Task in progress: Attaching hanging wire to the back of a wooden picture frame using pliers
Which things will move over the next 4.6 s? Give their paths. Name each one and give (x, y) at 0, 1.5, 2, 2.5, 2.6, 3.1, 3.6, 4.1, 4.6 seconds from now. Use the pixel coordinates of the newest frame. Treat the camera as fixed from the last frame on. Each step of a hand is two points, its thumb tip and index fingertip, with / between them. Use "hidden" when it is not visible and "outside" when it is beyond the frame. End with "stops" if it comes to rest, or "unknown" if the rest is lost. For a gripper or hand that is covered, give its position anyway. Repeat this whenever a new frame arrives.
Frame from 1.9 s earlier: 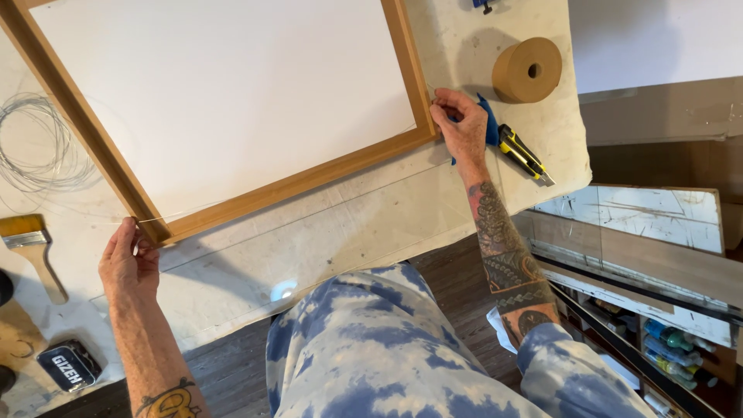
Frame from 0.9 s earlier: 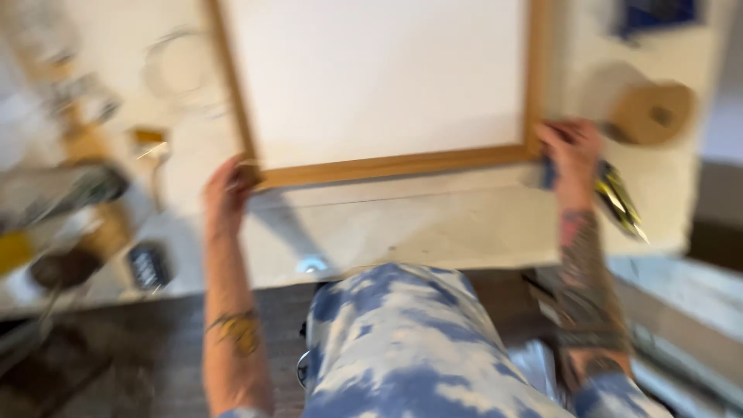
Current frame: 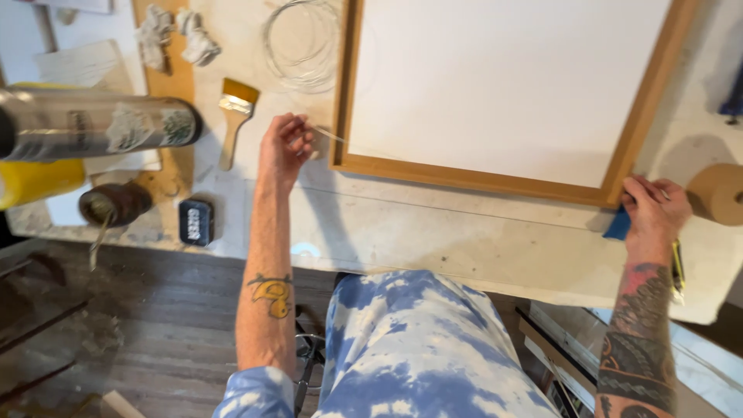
length of thin silver wire: (470, 170) (473, 171) (462, 173) (356, 76) (352, 77) (407, 23) (397, 28) (382, 35) (381, 42)
red-handled needle-nose pliers: hidden hidden hidden hidden hidden outside (359, 149) (357, 167) (330, 153)
left hand: (291, 116)/(305, 119) (303, 124)/(303, 120) (301, 130)/(293, 126) (302, 121)/(298, 115) (299, 122)/(294, 117) (306, 118)/(296, 113) (319, 106)/(311, 106) (308, 108)/(304, 105) (311, 111)/(308, 109)
right hand: (627, 179)/(655, 181) (630, 181)/(653, 185) (633, 178)/(658, 179) outside outside outside (351, 154)/(341, 154) (334, 184)/(346, 168) (317, 164)/(317, 173)

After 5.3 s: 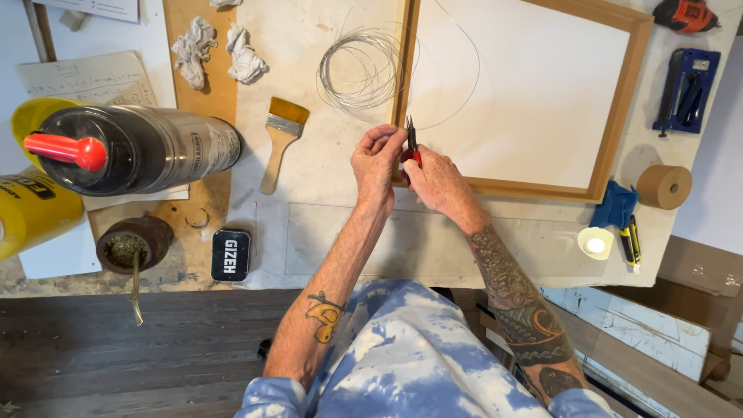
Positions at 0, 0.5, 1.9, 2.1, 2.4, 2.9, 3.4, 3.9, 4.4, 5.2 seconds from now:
length of thin silver wire: (477, 67) (477, 69) (516, 59) (537, 54) (540, 52) (619, 94) outside (653, 177) (553, 185) (538, 183)
red-handled needle-nose pliers: (412, 146) (407, 142) (451, 127) (443, 131) (462, 138) (479, 180) (637, 142) (631, 146) stops
left hand: (406, 132)/(394, 129) (400, 133)/(389, 128) (380, 122)/(370, 115) (374, 112)/(363, 107) (361, 94)/(381, 116) (621, 97)/(622, 97) outside (657, 230)/(684, 223) (439, 175)/(448, 170) (428, 156)/(394, 151)
right hand: (407, 161)/(408, 171) (401, 146)/(412, 164) (447, 118)/(439, 120) (441, 125)/(433, 123) (457, 136)/(449, 136) (488, 179)/(483, 170) (649, 149)/(657, 140) (639, 158)/(633, 161) (637, 173)/(630, 171) (642, 174)/(649, 165)

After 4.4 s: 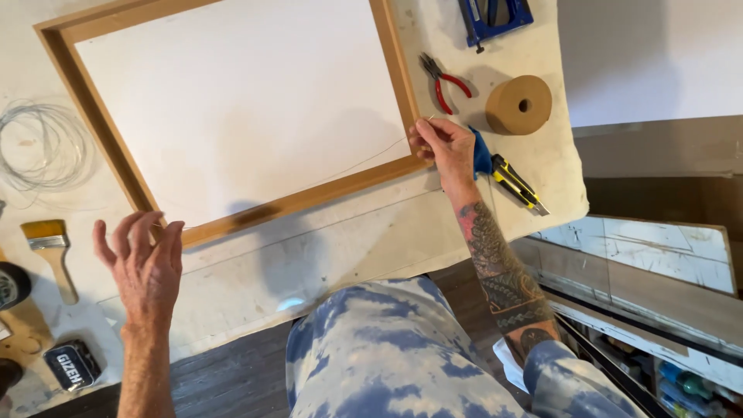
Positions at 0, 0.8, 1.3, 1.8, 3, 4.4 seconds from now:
length of thin silver wire: (319, 182) (299, 188) (303, 188) (286, 189) (285, 189) (278, 224)
left hand: (183, 228)/(179, 224) (140, 223)/(130, 224) (147, 226)/(141, 224) (137, 226)/(136, 231) (138, 225)/(143, 231) (289, 322)/(254, 233)
right hand: (419, 123)/(416, 122) (433, 119)/(444, 102) (427, 128)/(432, 119) (422, 138)/(429, 128) (427, 133)/(447, 122) (226, 12)/outside

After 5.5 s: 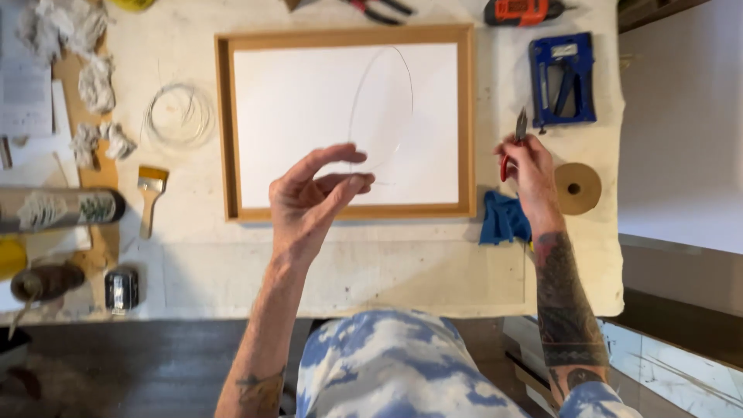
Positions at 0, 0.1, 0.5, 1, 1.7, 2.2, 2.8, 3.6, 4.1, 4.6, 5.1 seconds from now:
length of thin silver wire: (374, 60) (379, 92) (406, 134) (388, 161) (333, 131) (312, 146) (286, 237) (327, 296) (312, 401) (353, 372) (384, 354)
red-handled needle-nose pliers: (517, 139) (484, 153) (377, 223) (355, 240) (342, 216) (310, 234) (287, 261) (280, 240) (267, 250) (261, 252) (270, 227)
left hand: (361, 182)/(352, 148) (363, 194)/(353, 155) (348, 238)/(348, 182) (329, 257)/(339, 199) (350, 256)/(341, 211) (332, 239)/(339, 236) (293, 284)/(302, 291) (290, 273)/(304, 259) (274, 282)/(274, 264) (267, 277)/(265, 284) (277, 244)/(272, 263)
right hand: (507, 144)/(502, 145) (475, 161)/(465, 166) (371, 233)/(362, 214) (342, 255)/(337, 235) (351, 255)/(347, 166) (353, 264)/(361, 162) (270, 246)/(264, 235) (281, 251)/(269, 242) (274, 264)/(261, 258) (269, 267)/(259, 257) (276, 220)/(270, 208)

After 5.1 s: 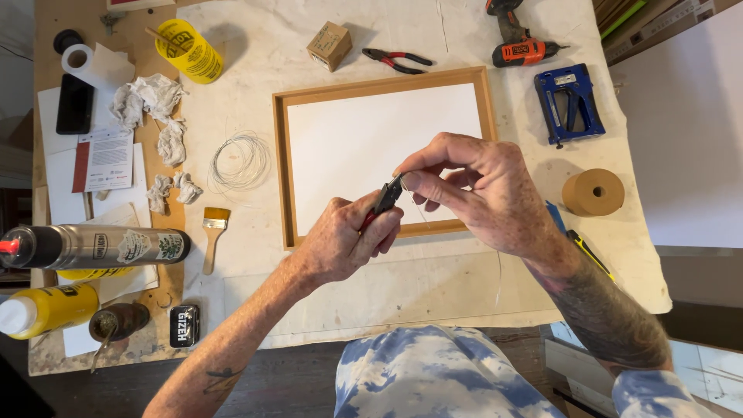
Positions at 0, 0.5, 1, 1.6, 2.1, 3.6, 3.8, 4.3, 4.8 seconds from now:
length of thin silver wire: (499, 284) (433, 164) (496, 263) (549, 274) (549, 300) (562, 303) (577, 292) (549, 306) (600, 348)
red-handled needle-nose pliers: (382, 203) (381, 197) (382, 220) (425, 253) (417, 231) (411, 217) stops
left hand: (394, 212)/(383, 235) (394, 210)/(391, 222) (392, 230)/(387, 246) (441, 266)/(435, 276) (425, 245)/(422, 254) (425, 227)/(406, 240) (429, 228)/(397, 230) (425, 219)/(407, 241) (421, 229)/(396, 230)
right hand: (407, 179)/(398, 174) (406, 221)/(423, 191) (449, 188)/(443, 183) (436, 85)/(414, 91) (452, 223)/(449, 197) (457, 204)/(460, 205) (457, 198)/(451, 214) (454, 204)/(455, 181) (457, 220)/(449, 224)

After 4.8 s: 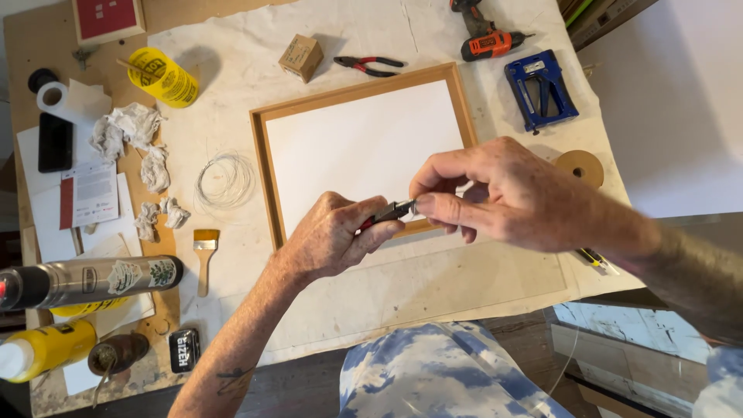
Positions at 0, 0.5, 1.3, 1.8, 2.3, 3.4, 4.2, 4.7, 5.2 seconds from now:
length of thin silver wire: (576, 325) (537, 279) (557, 287) (535, 297) (547, 302) (511, 310) (534, 295) (424, 216) (389, 290)
red-handled needle-nose pliers: (387, 215) (396, 214) (397, 219) (394, 221) (393, 217) (397, 207) (399, 204) (399, 217) (397, 223)
left hand: (397, 227)/(373, 230) (403, 221)/(389, 244) (406, 227)/(396, 247) (404, 229)/(391, 251) (397, 229)/(386, 240) (407, 219)/(391, 229) (406, 211)/(391, 234) (405, 226)/(399, 249) (405, 234)/(393, 246)
right hand: (425, 214)/(420, 218) (425, 232)/(423, 212) (434, 201)/(431, 201) (435, 216)/(446, 181) (432, 200)/(430, 194) (433, 189)/(424, 202) (427, 197)/(425, 199) (436, 236)/(425, 218) (428, 234)/(418, 213)

